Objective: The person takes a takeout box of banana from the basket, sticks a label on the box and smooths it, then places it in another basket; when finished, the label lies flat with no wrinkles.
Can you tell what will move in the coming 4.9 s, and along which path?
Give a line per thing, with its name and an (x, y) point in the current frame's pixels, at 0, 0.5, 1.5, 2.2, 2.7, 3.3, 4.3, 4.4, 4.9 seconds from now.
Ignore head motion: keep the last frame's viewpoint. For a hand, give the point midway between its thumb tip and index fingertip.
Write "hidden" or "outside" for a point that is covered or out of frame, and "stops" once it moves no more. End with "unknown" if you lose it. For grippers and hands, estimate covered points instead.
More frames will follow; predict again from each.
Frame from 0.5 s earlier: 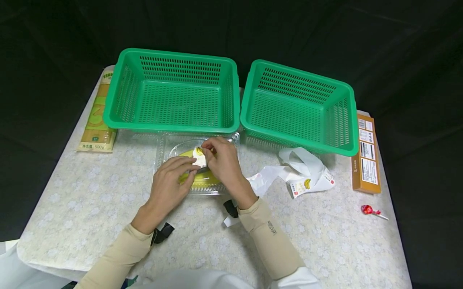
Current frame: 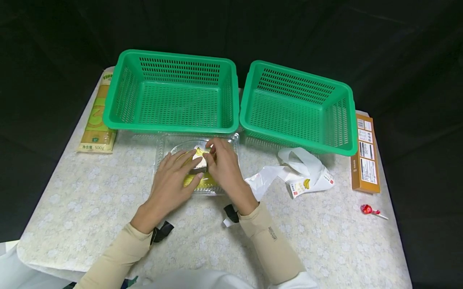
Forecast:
clear plastic takeout box of bananas: (197, 164) (197, 164) (197, 164) (197, 164) (197, 164) (198, 164) (206, 167) (206, 167) (212, 168)
white label sticker with banana picture: (200, 158) (199, 159) (199, 159) (202, 158) (200, 158) (200, 158) (210, 165) (210, 165) (215, 165)
left hand: (211, 165) (212, 163) (213, 160) (214, 157) (195, 151) (180, 149) (187, 153) stops
right hand: (214, 151) (213, 158) (213, 164) (212, 172) (234, 163) (242, 158) (253, 166) (253, 166) (260, 167)

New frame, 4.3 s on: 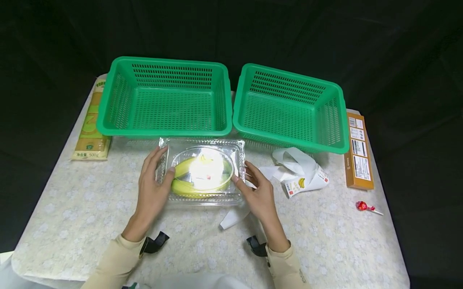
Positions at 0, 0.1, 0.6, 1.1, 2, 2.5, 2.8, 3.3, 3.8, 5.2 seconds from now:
clear plastic takeout box of bananas: (201, 170) (201, 170) (207, 171) (208, 170) (209, 164) (210, 162) (211, 160) (208, 154) (207, 142) (216, 124)
white label sticker with banana picture: (205, 168) (205, 168) (210, 168) (212, 166) (213, 161) (214, 159) (215, 156) (214, 150) (213, 139) (221, 116)
left hand: (182, 157) (182, 157) (181, 157) (181, 156) (180, 151) (180, 150) (180, 148) (181, 146) (186, 144) (190, 140)
right hand: (248, 167) (248, 168) (255, 168) (256, 167) (259, 162) (260, 161) (262, 160) (262, 153) (265, 145) (270, 137)

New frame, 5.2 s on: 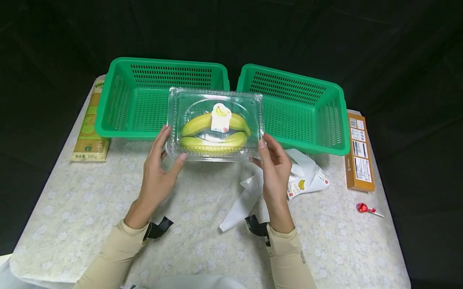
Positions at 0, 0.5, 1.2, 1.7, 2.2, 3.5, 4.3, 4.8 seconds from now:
clear plastic takeout box of bananas: (215, 125) (218, 122) (223, 116) (231, 116) (233, 115) (257, 110) (267, 108) (269, 107)
white label sticker with banana picture: (221, 118) (223, 114) (229, 110) (236, 109) (239, 108) (263, 103) (273, 101) (275, 100)
left hand: (189, 142) (190, 136) (196, 129) (204, 128) unknown
right hand: (270, 139) (272, 138) (274, 136) (282, 136) (283, 136) (305, 131) (314, 130) (315, 129)

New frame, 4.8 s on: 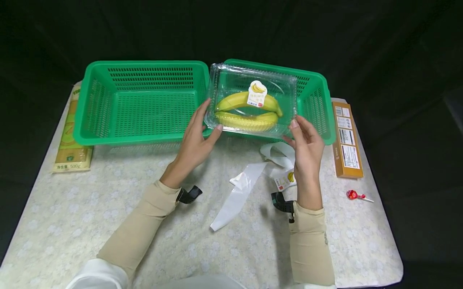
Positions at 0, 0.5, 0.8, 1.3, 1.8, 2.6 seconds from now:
clear plastic takeout box of bananas: (252, 102) (259, 98) (261, 100) (262, 105) stops
white label sticker with banana picture: (257, 95) (264, 91) (266, 94) (265, 97) (267, 96) (264, 100)
left hand: (226, 113) (233, 109) (235, 110) (239, 114) (242, 112) (249, 121)

